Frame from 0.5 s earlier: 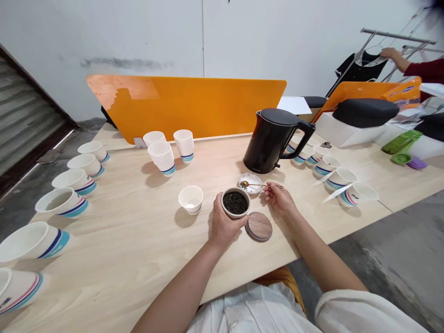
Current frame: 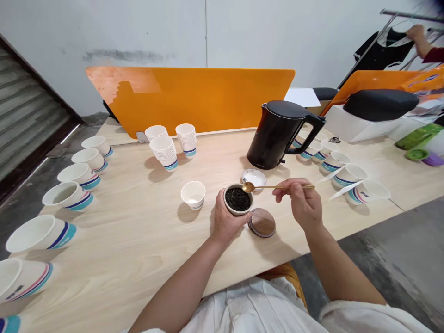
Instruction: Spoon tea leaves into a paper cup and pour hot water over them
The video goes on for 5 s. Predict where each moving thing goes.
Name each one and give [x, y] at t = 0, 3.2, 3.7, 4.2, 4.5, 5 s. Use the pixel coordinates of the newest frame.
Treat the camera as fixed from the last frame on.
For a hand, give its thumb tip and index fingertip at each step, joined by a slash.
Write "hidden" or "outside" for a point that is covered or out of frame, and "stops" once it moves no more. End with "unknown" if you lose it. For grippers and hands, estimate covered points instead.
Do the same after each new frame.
long gold spoon: [275, 187] [206, 198] [210, 193] [215, 188] [272, 173] [265, 184]
right hand: [293, 183]/[284, 187] [217, 206]/[207, 208] [223, 206]/[214, 207] [232, 195]/[224, 195] [283, 172]/[279, 175] [279, 183]/[279, 185]

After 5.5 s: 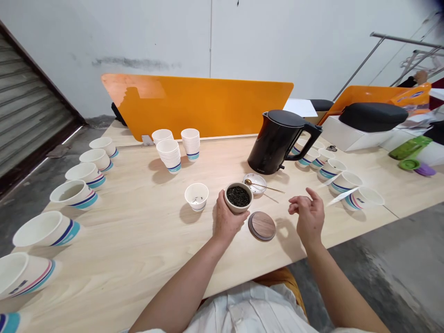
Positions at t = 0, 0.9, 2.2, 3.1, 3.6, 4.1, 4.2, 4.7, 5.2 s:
ceramic jar of tea leaves: [238, 197] [227, 171] [225, 166] stops
white paper cup: [197, 197] [197, 197] [197, 197] [196, 197] [216, 201] [238, 221] [239, 223] [244, 229] [244, 231]
black electric kettle: [277, 142] [277, 142] [277, 142] [320, 147] [375, 191] [362, 228] [354, 233] [334, 231] [328, 233]
left hand: [245, 211]/[223, 190] [242, 212]/[219, 193] [249, 216]/[241, 196] [207, 202]/[181, 190] [226, 212]/[207, 192] [241, 234]/[227, 205] [244, 235]/[228, 206] [250, 244]/[236, 213] [251, 247]/[236, 215]
right hand: [293, 197]/[300, 190] [224, 176]/[230, 150] [311, 142]/[330, 135] [348, 141]/[356, 143] [424, 172]/outside [399, 189]/[419, 183] [394, 189]/[412, 182] [383, 191]/[392, 178] [378, 193]/[388, 180]

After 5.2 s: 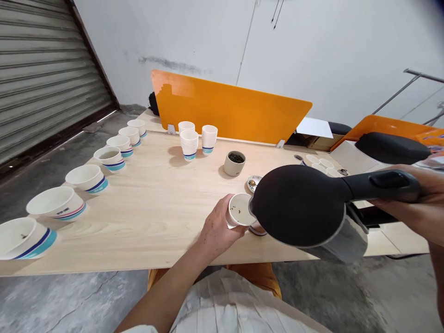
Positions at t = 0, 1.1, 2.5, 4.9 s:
white paper cup: [241, 211] [238, 213] [204, 184] [207, 184]
black electric kettle: [308, 211] [303, 210] [296, 155] [309, 162]
left hand: [244, 225]/[237, 198] [242, 228]/[235, 199] [211, 189]/[195, 178] unknown
right hand: [359, 194]/[369, 184] [348, 191]/[358, 186] [325, 151]/[328, 156] [209, 249]/[207, 252]

